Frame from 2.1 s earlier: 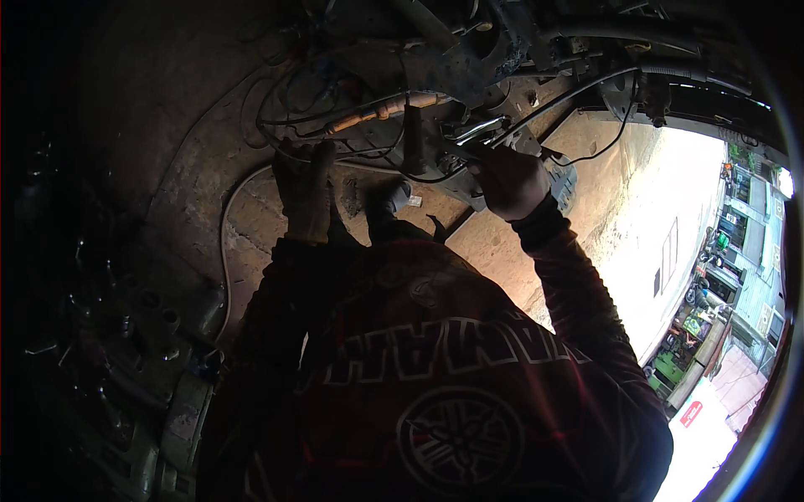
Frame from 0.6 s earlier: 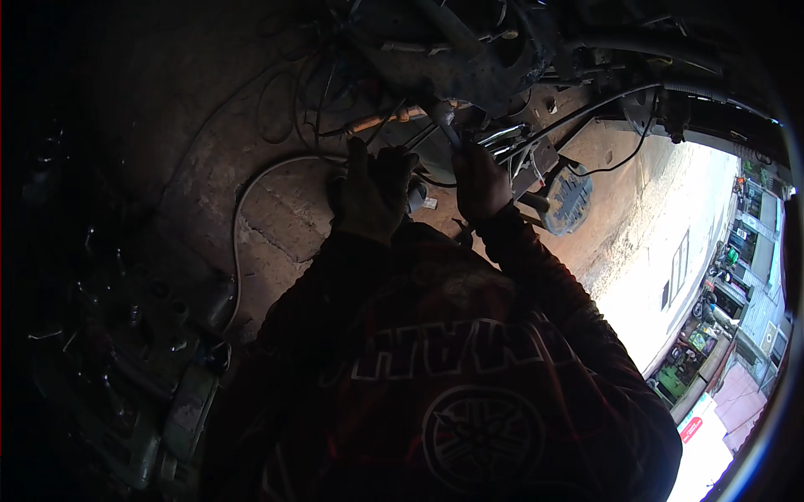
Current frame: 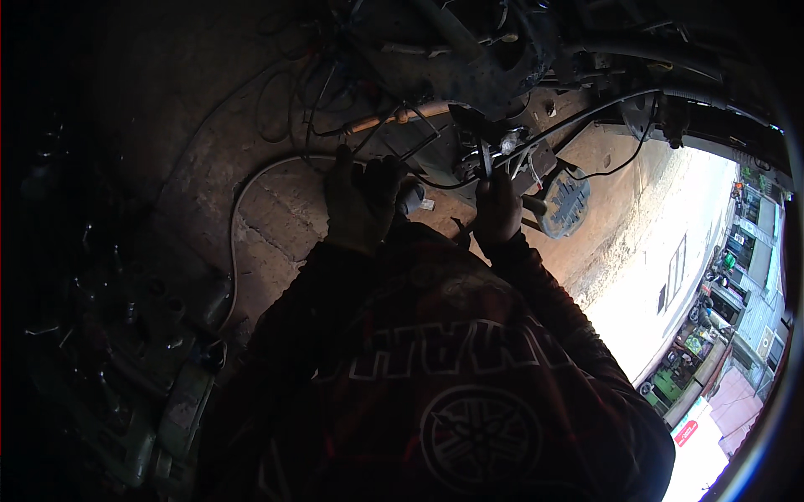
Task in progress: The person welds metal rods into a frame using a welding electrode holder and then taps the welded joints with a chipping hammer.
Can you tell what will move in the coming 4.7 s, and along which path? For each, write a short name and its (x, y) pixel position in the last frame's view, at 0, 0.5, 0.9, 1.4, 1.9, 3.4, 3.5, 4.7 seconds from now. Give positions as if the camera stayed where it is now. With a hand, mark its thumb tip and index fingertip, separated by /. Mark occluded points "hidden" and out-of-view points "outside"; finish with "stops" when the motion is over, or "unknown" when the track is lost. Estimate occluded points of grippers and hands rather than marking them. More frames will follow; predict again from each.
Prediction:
chipping hammer: (485, 141) (444, 135) (444, 134) (440, 134) (441, 125) (536, 155) (537, 158) (453, 123)
welded metal rod frame: (361, 113) (361, 115) (361, 113) (361, 111) (361, 111) (329, 24) (341, 22) (449, 25)
left hand: (371, 153)/(383, 159) (349, 149)/(385, 153) (354, 146)/(386, 157) (354, 144)/(388, 154) (374, 148)/(398, 157) (292, 97)/(271, 73) (312, 81)/(280, 51) (440, 84)/(377, 7)
right hand: (477, 183)/(484, 170) (445, 173)/(449, 160) (448, 173)/(452, 161) (450, 176)/(452, 164) (451, 167)/(451, 169) (511, 190)/(505, 193) (511, 192)/(504, 194) (444, 170)/(443, 164)

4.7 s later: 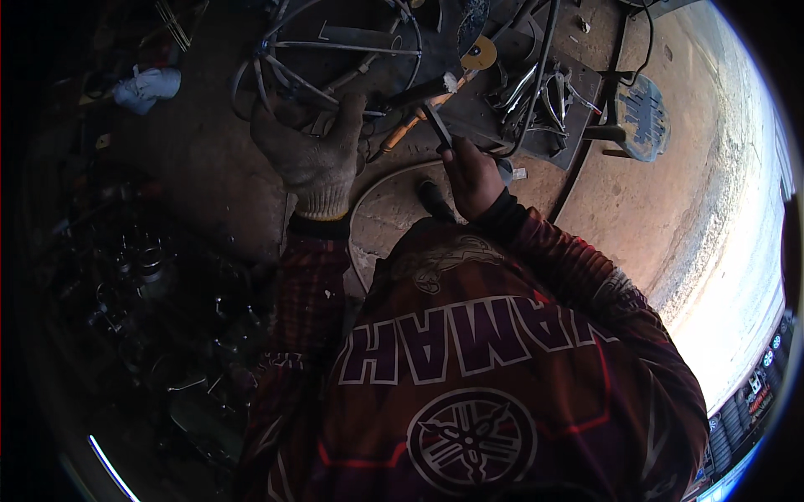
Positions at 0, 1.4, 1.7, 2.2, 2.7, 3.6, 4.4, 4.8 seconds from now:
chipping hammer: (430, 108) (374, 169) (381, 154) (390, 152) (386, 152) (501, 141) (467, 140) (469, 127)
welded metal rod frame: (327, 56) (317, 65) (312, 65) (314, 64) (320, 61) (289, 115) (338, 147) (352, 134)
left hand: (361, 100)/(272, 92) (345, 102)/(293, 103) (327, 101)/(292, 105) (288, 110)/(282, 112) (287, 110)/(251, 111) (270, 176)/(303, 172) (331, 182)/(378, 169) (338, 168)/(380, 158)
right hand: (443, 154)/(447, 147) (436, 182)/(420, 157) (438, 176)/(421, 153) (439, 176)/(426, 150) (433, 174)/(426, 151) (509, 179)/(510, 154) (493, 177)/(491, 155) (491, 166)/(488, 142)

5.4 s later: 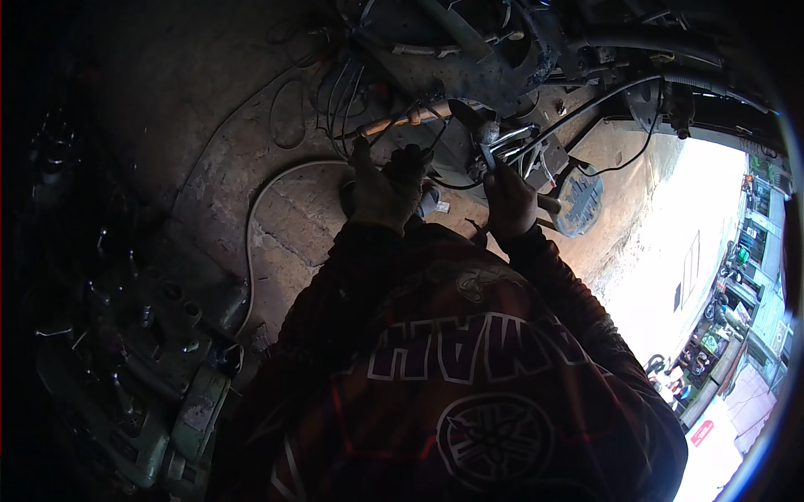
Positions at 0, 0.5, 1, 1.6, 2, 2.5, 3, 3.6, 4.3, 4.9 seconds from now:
chipping hammer: (482, 136) (456, 123) (452, 122) (455, 114) (520, 133) (476, 128) (495, 132) (488, 136) (486, 122) (538, 14)
welded metal rod frame: (377, 110) (372, 105) (370, 104) (377, 105) (380, 116) (377, 108) (379, 106) (383, 105) (384, 103) (318, 85)
left hand: (359, 136)/(401, 149) (363, 140)/(408, 147) (363, 141)/(407, 149) (366, 142)/(411, 149) (354, 149)/(403, 157) (345, 132)/(396, 141) (351, 130)/(400, 139) (357, 128)/(403, 141) (362, 128)/(408, 141) (274, 133)/(311, 140)
right hand: (484, 178)/(490, 157) (467, 171)/(467, 153) (467, 169)/(471, 155) (473, 160)/(473, 151) (511, 178)/(514, 178) (477, 174)/(482, 158) (486, 176)/(491, 160) (475, 180)/(477, 169) (485, 172)/(486, 175) (537, 46)/(536, 45)

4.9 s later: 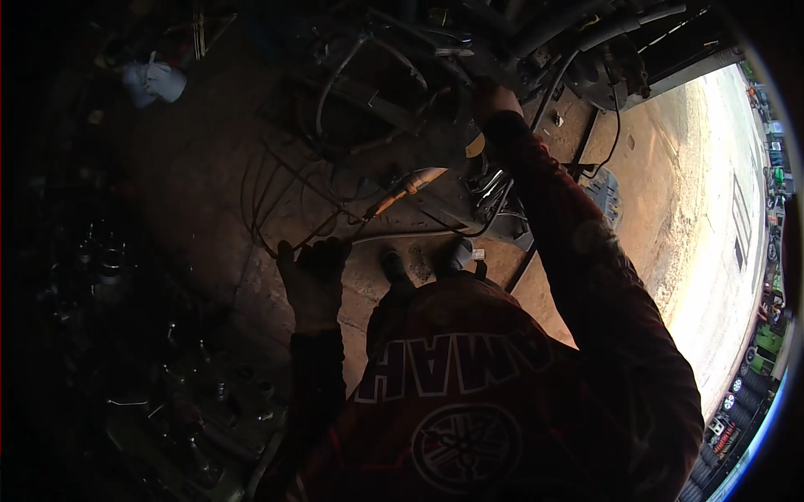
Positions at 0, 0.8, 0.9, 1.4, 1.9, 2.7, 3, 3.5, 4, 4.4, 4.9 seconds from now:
chipping hammer: (457, 56) (439, 48) (439, 48) (439, 48) (439, 48) (439, 48) (439, 48) (439, 48) (439, 48) (439, 48) hidden
welded metal rod frame: (305, 201) (368, 87) (369, 85) (382, 91) (402, 73) (443, 113) (462, 119) (405, 144) (341, 207) (340, 221) (349, 202)
welding electrode holder: (622, 25) (622, 25) (622, 25) (622, 25) (622, 25) (622, 25) (622, 25) (620, 23) (635, 12) (710, 114) (538, 309)
left hand: (286, 244)/(314, 242) (358, 125)/(366, 131) (360, 133)/(366, 138) (371, 141)/(352, 72) (370, 126)/(340, 35) (409, 173)/(389, 77) (442, 202)/(400, 86) (402, 227)/(325, 146) (350, 262)/(271, 221) (357, 243)/(286, 215) (361, 231)/(310, 195)
right hand: (471, 86)/(474, 84) (512, 212)/(517, 201) (515, 223)/(520, 213) (517, 232)/(520, 222) (513, 242)/(515, 235) (505, 241)/(506, 234) (513, 225)/(514, 222) (597, 18)/(605, 18) outside/(604, 4) (712, 101)/(706, 80) (519, 311)/(536, 295)

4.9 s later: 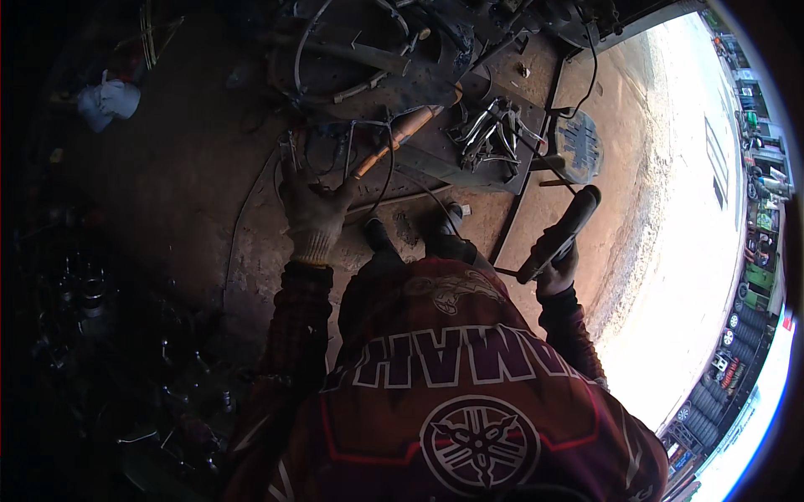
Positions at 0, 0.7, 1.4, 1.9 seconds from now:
welding electrode holder: (562, 232) (526, 216) (520, 213) (522, 208)
right hand: (535, 245)/(547, 228) (514, 242)/(524, 225) stops

